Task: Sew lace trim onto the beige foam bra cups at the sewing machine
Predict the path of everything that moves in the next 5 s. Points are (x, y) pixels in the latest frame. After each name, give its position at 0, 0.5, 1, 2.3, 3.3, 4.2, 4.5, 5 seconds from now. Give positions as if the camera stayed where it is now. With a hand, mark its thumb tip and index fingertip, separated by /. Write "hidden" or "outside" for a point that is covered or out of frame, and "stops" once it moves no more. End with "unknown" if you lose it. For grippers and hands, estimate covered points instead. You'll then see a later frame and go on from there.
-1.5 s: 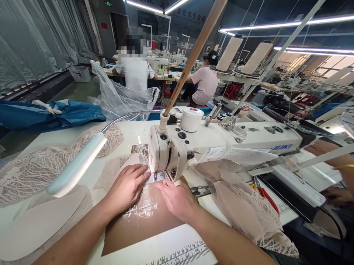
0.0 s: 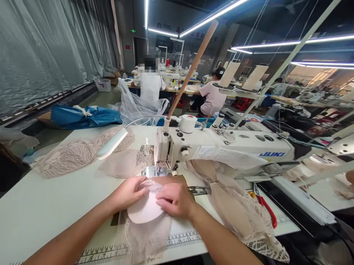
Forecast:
beige foam bra cup with lace: (147, 210) (150, 206) (150, 208) (141, 200) (138, 193) (139, 185) (140, 182) (139, 178)
left hand: (146, 186)/(144, 190) (152, 172)/(153, 175) (152, 189)/(157, 181) (154, 185)/(158, 181) (153, 186)/(162, 182) (152, 181)/(160, 181) (153, 178)/(158, 179) (153, 185)/(159, 180)
right hand: (159, 199)/(159, 203) (162, 190)/(160, 187) (161, 189)/(160, 182) (167, 188)/(164, 190) (166, 184)/(160, 182) (166, 182)/(160, 178) (167, 183)/(160, 181) (165, 184)/(159, 181)

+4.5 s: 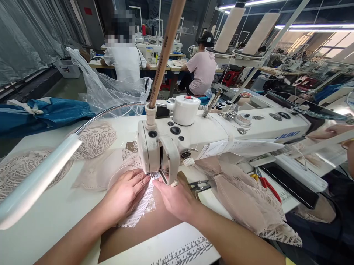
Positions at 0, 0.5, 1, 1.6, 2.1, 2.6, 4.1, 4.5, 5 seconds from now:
beige foam bra cup with lace: (130, 193) (128, 189) (127, 183) (126, 182) (125, 181) (126, 180) (125, 192) (122, 191) (116, 188)
left hand: (145, 187)/(152, 185) (147, 196)/(153, 187) (149, 195)/(157, 185) (150, 194)/(150, 185) (150, 197)/(153, 186) (147, 193)/(155, 184) (145, 200)/(139, 198) (150, 206)/(156, 190) (149, 200)/(153, 185)
right hand: (163, 188)/(155, 186) (162, 190)/(153, 188) (163, 189)/(155, 185) (165, 190)/(157, 187) (164, 201)/(154, 200) (166, 199)/(159, 199) (166, 186)/(158, 182) (161, 193)/(157, 192) (165, 204)/(157, 203)

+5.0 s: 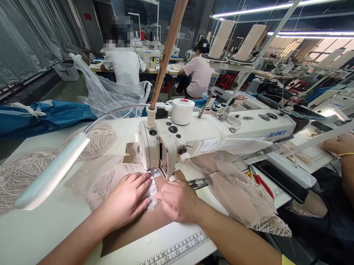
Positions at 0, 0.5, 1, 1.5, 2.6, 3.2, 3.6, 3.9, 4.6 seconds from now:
beige foam bra cup with lace: (117, 185) (114, 182) (113, 181) (112, 172) (140, 230) (135, 250) (137, 256) (137, 256) (143, 250)
black metal thread snips: (197, 183) (197, 183) (197, 183) (197, 183) hidden (165, 203) (158, 206) (157, 199) (158, 199)
left hand: (150, 196)/(153, 183) (149, 192)/(150, 180) (145, 188)/(152, 181) (141, 180)/(145, 175) (146, 199)/(147, 177) (148, 210)/(151, 210) (150, 216)/(144, 223) (153, 214)/(152, 220) (150, 212)/(146, 216)
right hand: (164, 200)/(157, 200) (164, 200)/(158, 200) (163, 195)/(154, 191) (158, 189)/(151, 182) (191, 189)/(187, 190) (159, 210)/(151, 198) (153, 212)/(147, 206) (153, 206)/(150, 200) (158, 205)/(154, 197)

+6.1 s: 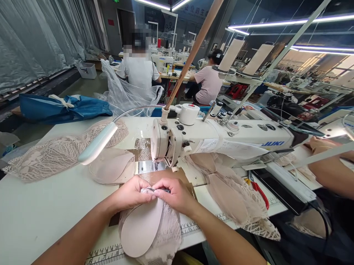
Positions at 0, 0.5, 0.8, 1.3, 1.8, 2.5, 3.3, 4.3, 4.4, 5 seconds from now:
beige foam bra cup with lace: (147, 228) (152, 222) (151, 220) (149, 225) (150, 225) (150, 226) (155, 227) (152, 235) (152, 234) (153, 236)
black metal thread snips: (159, 191) (162, 184) (165, 183) (160, 190) (160, 188) (160, 190) (162, 189) (159, 195) (158, 195) (154, 191)
left hand: (159, 196)/(143, 199) (152, 194)/(145, 197) (154, 190)/(142, 198) (157, 194)/(141, 199) (158, 191)/(141, 198) (159, 192)/(140, 197) (146, 188)/(144, 187) (154, 198)/(151, 206) (155, 198)/(149, 207) (157, 198)/(155, 209)
right hand: (155, 192)/(151, 192) (160, 187)/(157, 186) (164, 187)/(161, 183) (156, 193)/(152, 190) (156, 188)/(153, 189) (155, 190)/(152, 190) (156, 192)/(158, 198) (155, 201)/(151, 195) (153, 200)/(149, 196) (154, 191)/(155, 193)

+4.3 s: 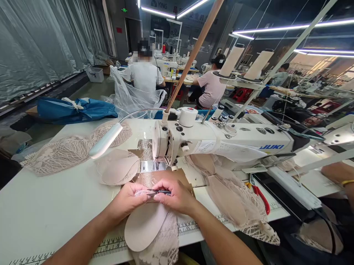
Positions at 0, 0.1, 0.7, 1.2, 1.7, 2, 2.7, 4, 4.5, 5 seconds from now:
beige foam bra cup with lace: (118, 166) (118, 166) (118, 166) (121, 170) (117, 207) (119, 213) (120, 211) (120, 205) (120, 199) (123, 198)
beige foam bra cup with lace: (150, 227) (150, 226) (151, 229) (146, 236) (173, 228) stops
black metal thread snips: (159, 192) (158, 192) (154, 188) (140, 223) (158, 182) (152, 181) (154, 186) (150, 183) (154, 183) (149, 185)
left hand: (154, 195)/(151, 202) (155, 195)/(149, 204) (156, 195)/(154, 205) (132, 169)/(133, 155) (138, 175)/(133, 182) (140, 187)/(143, 180) (147, 188)/(143, 194) (143, 188)/(141, 190) (145, 184)/(142, 190) (146, 187)/(137, 196)
right hand: (155, 197)/(151, 193) (153, 197)/(150, 193) (154, 189)/(155, 191) (152, 217)/(144, 217) (149, 192)/(150, 186) (147, 186)/(149, 191) (149, 191)/(145, 186) (145, 187)/(143, 189) (148, 186)/(145, 182) (147, 188)/(146, 187)

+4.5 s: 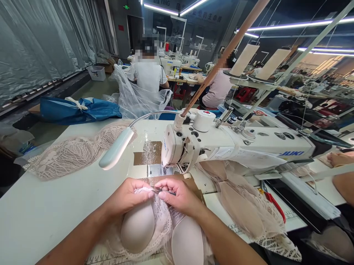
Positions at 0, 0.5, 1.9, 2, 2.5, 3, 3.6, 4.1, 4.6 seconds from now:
beige foam bra cup with lace: (141, 225) (144, 225) (21, 124) (25, 125) (51, 151) hidden hidden hidden hidden
beige foam bra cup with lace: (188, 241) (188, 241) (102, 130) (106, 130) (114, 131) stops
black metal thread snips: (164, 191) (160, 193) hidden hidden (224, 191) (250, 200) hidden hidden (131, 230)
beige bra cups with mesh and lace: (248, 213) (248, 213) (248, 213) (248, 213) (248, 213) (259, 215) (205, 258) (102, 236) outside
left hand: (155, 192)/(152, 198) (157, 196)/(146, 205) (44, 144)/(39, 144) (51, 147)/(44, 147) unknown
right hand: (158, 194)/(154, 189) (157, 196)/(156, 195) (113, 156)/(102, 147) (115, 156)/(105, 148) (217, 195)/(215, 190) (248, 203)/(246, 205) (237, 198)/(224, 189) (169, 211)/(158, 209) (137, 235)/(126, 228)

